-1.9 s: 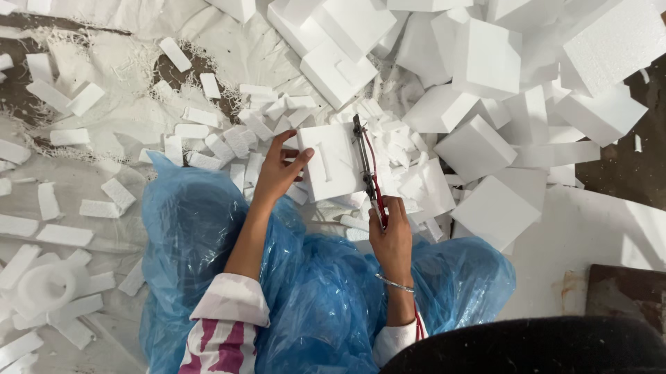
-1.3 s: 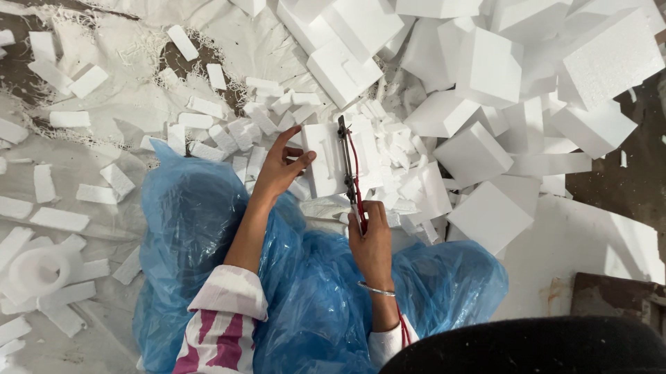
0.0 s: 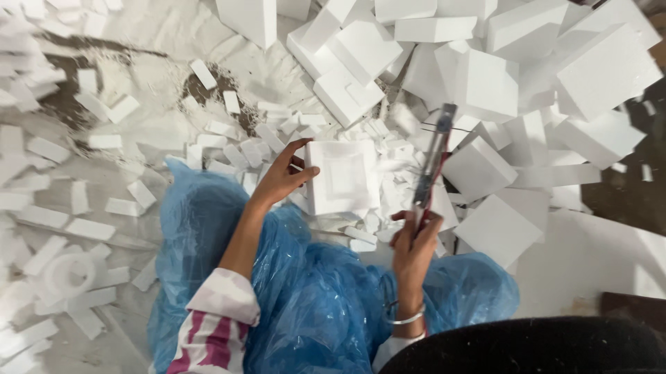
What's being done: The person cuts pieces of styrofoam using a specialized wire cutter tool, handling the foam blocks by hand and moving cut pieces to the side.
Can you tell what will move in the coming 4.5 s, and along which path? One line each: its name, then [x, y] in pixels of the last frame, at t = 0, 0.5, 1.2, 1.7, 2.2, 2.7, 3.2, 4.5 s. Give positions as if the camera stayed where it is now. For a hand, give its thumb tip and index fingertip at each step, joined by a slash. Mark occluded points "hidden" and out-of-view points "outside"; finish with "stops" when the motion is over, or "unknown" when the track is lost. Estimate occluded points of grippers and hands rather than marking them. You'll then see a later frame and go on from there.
wire cutter tool with red cable: [432, 166] [471, 191] [470, 186] [453, 180] [438, 174] [384, 173] [374, 176] [337, 178]
square white foam block: [348, 93] [348, 93] [368, 84] [328, 167] [291, 127] [341, 165] stops
left hand: [320, 169]/[310, 139] [38, 159]/[18, 152] [361, 86]/[342, 88] [300, 166]/[291, 156] [255, 147]/[270, 143] [318, 168]/[303, 160] stops
right hand: [409, 215]/[416, 218] [444, 222]/[450, 223] [439, 213]/[446, 219] [434, 213]/[433, 217] [416, 221]/[420, 217] [381, 219]/[387, 212] [371, 221]/[377, 214] [336, 221]/[344, 216]

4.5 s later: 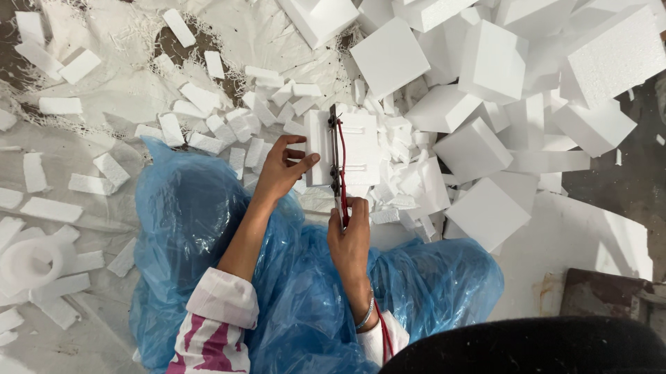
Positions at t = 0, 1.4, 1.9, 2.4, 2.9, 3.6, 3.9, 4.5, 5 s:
wire cutter tool with red cable: [338, 164] [435, 163] [412, 158] [372, 165] [362, 167] [337, 170] [330, 171] [455, 162] [469, 169]
square white foam block: [341, 148] [350, 167] [329, 161] [331, 157] [331, 157] [336, 155] [335, 155] [320, 170] hidden
left hand: [318, 156]/[304, 140] [332, 166]/[332, 139] [311, 146]/[292, 128] [311, 141]/[296, 123] [301, 138]/[295, 122] [303, 139]/[296, 124] [303, 138]/[297, 124] [288, 147]/[286, 127] [184, 83]/[197, 79]
right hand: [336, 209]/[344, 204] [410, 197]/[415, 199] [400, 207]/[404, 205] [372, 212]/[379, 206] [362, 209]/[370, 204] [342, 215]/[348, 210] [336, 216]/[342, 210] [428, 210]/[431, 211] [447, 207]/[446, 211]

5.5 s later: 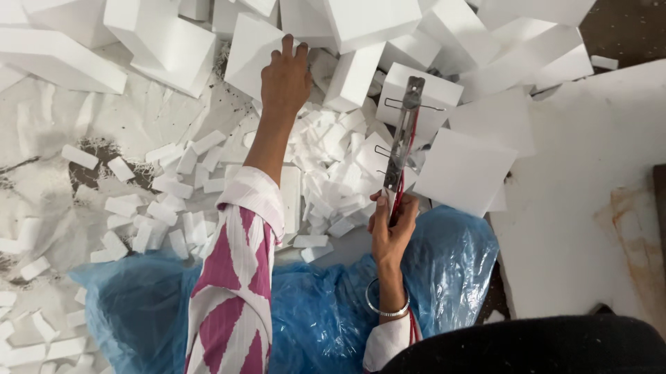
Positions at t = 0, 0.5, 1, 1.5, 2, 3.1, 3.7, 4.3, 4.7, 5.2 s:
wire cutter tool with red cable: [403, 142] [380, 142] [314, 173] [249, 207] [243, 210] [217, 223] [222, 205] [327, 157] [305, 159] [248, 206]
square white foam block: [264, 58] [195, 127] [253, 187] [245, 187] [244, 186] [248, 183] [252, 184] [238, 205] [237, 195] [245, 190]
left hand: [308, 72]/[298, 39] [166, 167]/[160, 174] [204, 222]/[198, 221] [211, 227]/[193, 219] [209, 226]/[192, 220] [206, 232]/[202, 216] [209, 228]/[202, 215] [177, 232]/[165, 216] [187, 235]/[178, 216] [191, 230]/[186, 215]
right hand: [384, 196]/[390, 198] [370, 200]/[376, 203] [321, 233]/[329, 221] [269, 259]/[275, 244] [265, 257]/[269, 242] [240, 272]/[243, 258] [247, 275]/[251, 259] [328, 217]/[335, 206] [311, 222]/[322, 208] [274, 263]/[279, 250]

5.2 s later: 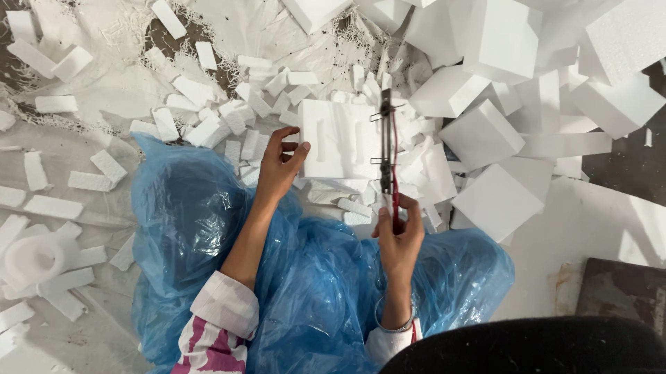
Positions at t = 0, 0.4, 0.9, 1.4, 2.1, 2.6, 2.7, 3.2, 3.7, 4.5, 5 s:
wire cutter tool with red cable: [388, 153] [373, 154] [360, 154] [339, 156] [387, 139] [499, 168] [503, 169] [509, 176] [501, 167] [391, 156] [382, 154]
square white foam block: [450, 92] [450, 92] [450, 92] [450, 92] [450, 92] [450, 92] [450, 92] [463, 93] [363, 120] [348, 141] [347, 138]
right hand: [384, 209]/[390, 200] [370, 205]/[378, 195] [356, 204]/[365, 196] [338, 205]/[346, 198] [370, 203]/[377, 196] [461, 204]/[466, 204] [465, 205]/[469, 206] [473, 200]/[475, 203] [465, 198]/[468, 199] [384, 208]/[390, 198] [378, 205]/[385, 194]

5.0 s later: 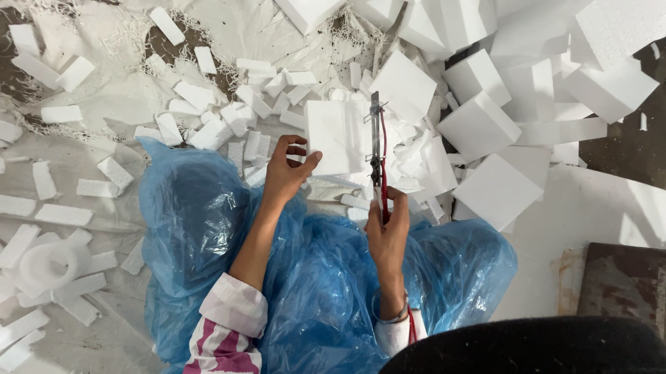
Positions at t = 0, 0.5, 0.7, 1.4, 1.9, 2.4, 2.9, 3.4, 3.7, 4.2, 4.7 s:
wire cutter tool with red cable: [377, 152] [372, 151] [366, 152] [340, 152] [337, 153] [473, 161] [451, 149] [447, 150] [443, 149] [412, 145] [371, 151]
square white foam block: [342, 137] [342, 138] [343, 138] [341, 139] [341, 139] [336, 155] [358, 149] [358, 149] [358, 149] [338, 147] [335, 146]
left hand: [320, 155]/[305, 143] [320, 155]/[304, 137] [321, 156]/[305, 138] [320, 156]/[303, 139] [319, 156]/[302, 140] [307, 153]/[299, 133] [315, 148]/[301, 125] [333, 154]/[331, 137] [342, 163]/[347, 140] [306, 141]/[287, 123] [304, 136]/[290, 118]
right hand: [374, 202]/[381, 191] [368, 198]/[375, 190] [363, 198]/[370, 192] [340, 201]/[348, 194] [336, 203]/[342, 196] [436, 198]/[447, 194] [421, 195]/[430, 192] [418, 192]/[424, 191] [417, 191]/[423, 189] [402, 196]/[408, 191] [380, 200]/[386, 191]

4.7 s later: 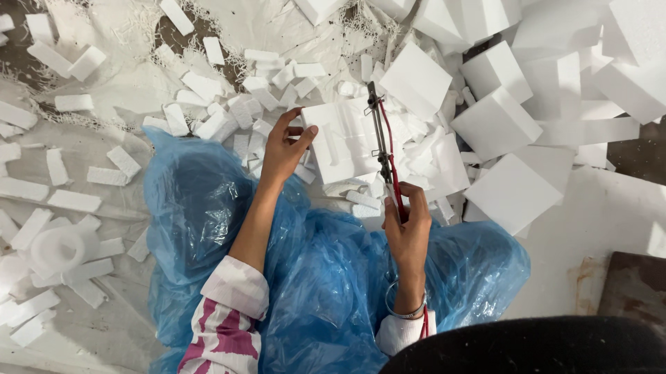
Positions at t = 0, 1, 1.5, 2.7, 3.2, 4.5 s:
wire cutter tool with red cable: [382, 145] [360, 151] [343, 154] [514, 141] [516, 149] [382, 139]
square white foam block: [415, 81] [415, 81] [415, 81] [415, 81] [437, 82] [343, 129]
left hand: [315, 129]/[302, 110] [317, 128]/[304, 109] [317, 128]/[304, 109] [169, 96]/[173, 90] [411, 63]/[384, 49] [322, 132]/[302, 107]
right hand: [389, 197]/[396, 188] [367, 200]/[374, 194] [352, 205]/[359, 196] [475, 188]/[480, 191] [483, 184]/[486, 190] [383, 194]/[390, 184]

